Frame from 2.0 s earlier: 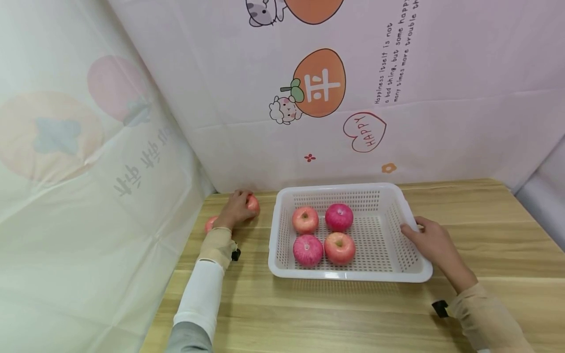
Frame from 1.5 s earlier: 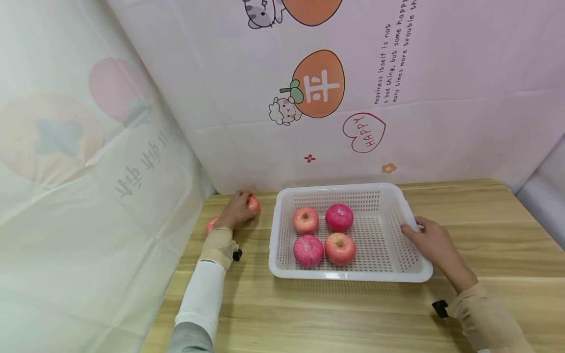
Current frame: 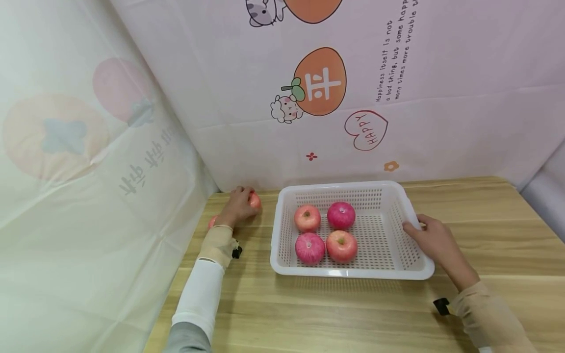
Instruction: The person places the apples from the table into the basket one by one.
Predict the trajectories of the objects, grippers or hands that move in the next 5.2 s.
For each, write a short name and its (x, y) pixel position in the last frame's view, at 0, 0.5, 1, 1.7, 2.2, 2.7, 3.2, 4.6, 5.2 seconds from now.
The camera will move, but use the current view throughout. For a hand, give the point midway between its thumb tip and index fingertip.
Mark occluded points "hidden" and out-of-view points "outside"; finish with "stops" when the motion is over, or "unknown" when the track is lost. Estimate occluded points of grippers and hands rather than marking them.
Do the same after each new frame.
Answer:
red-yellow apple: (252, 203) (251, 202) (252, 201) (252, 201) (253, 199) (256, 199) (259, 199) (267, 197) (273, 198)
left hand: (261, 200) (262, 200) (262, 199) (261, 199) (263, 198) (267, 198) (270, 197) (279, 197) (283, 198)

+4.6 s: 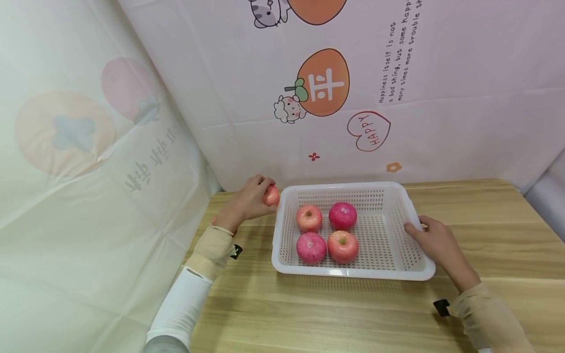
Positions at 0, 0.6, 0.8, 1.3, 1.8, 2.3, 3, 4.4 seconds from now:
red-yellow apple: (269, 196) (275, 197) (277, 197) (282, 197) (286, 197) (292, 198) (298, 197) (312, 198)
left hand: (281, 196) (285, 197) (287, 197) (292, 197) (296, 197) (303, 198) (309, 197) (322, 200)

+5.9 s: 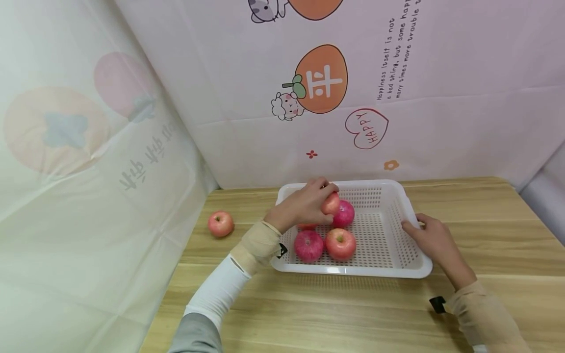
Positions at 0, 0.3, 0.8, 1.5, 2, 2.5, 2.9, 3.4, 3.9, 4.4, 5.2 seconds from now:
red-yellow apple: (328, 203) (333, 206) (342, 210) (349, 212) (355, 217) (363, 220) (369, 224) (373, 229) (375, 233) (379, 235) (384, 241)
left hand: (341, 205) (344, 208) (351, 211) (360, 215) (367, 219) (376, 222) (382, 225) (386, 231) (388, 235) (391, 239) (396, 244)

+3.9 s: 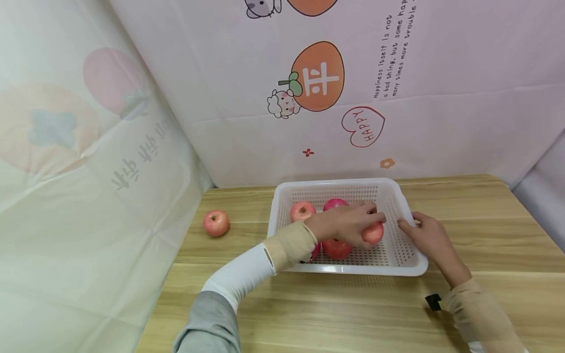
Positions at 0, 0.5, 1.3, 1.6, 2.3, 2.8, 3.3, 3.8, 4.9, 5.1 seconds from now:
red-yellow apple: (372, 231) (376, 234) (380, 240) (380, 241) (379, 244) (380, 247) (375, 246) stops
left hand: (384, 234) (387, 237) (392, 242) (392, 244) (391, 248) (393, 250) (391, 250) (392, 249) (374, 233) (368, 230)

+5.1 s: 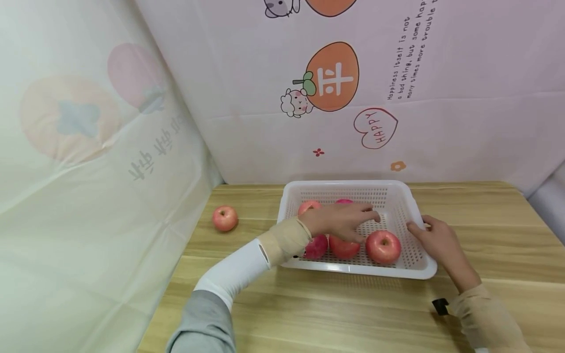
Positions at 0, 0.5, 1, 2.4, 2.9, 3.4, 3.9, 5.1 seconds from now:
left hand: (377, 232) (364, 223) (348, 212) (314, 203) (304, 200) (292, 198) (282, 196) (257, 199)

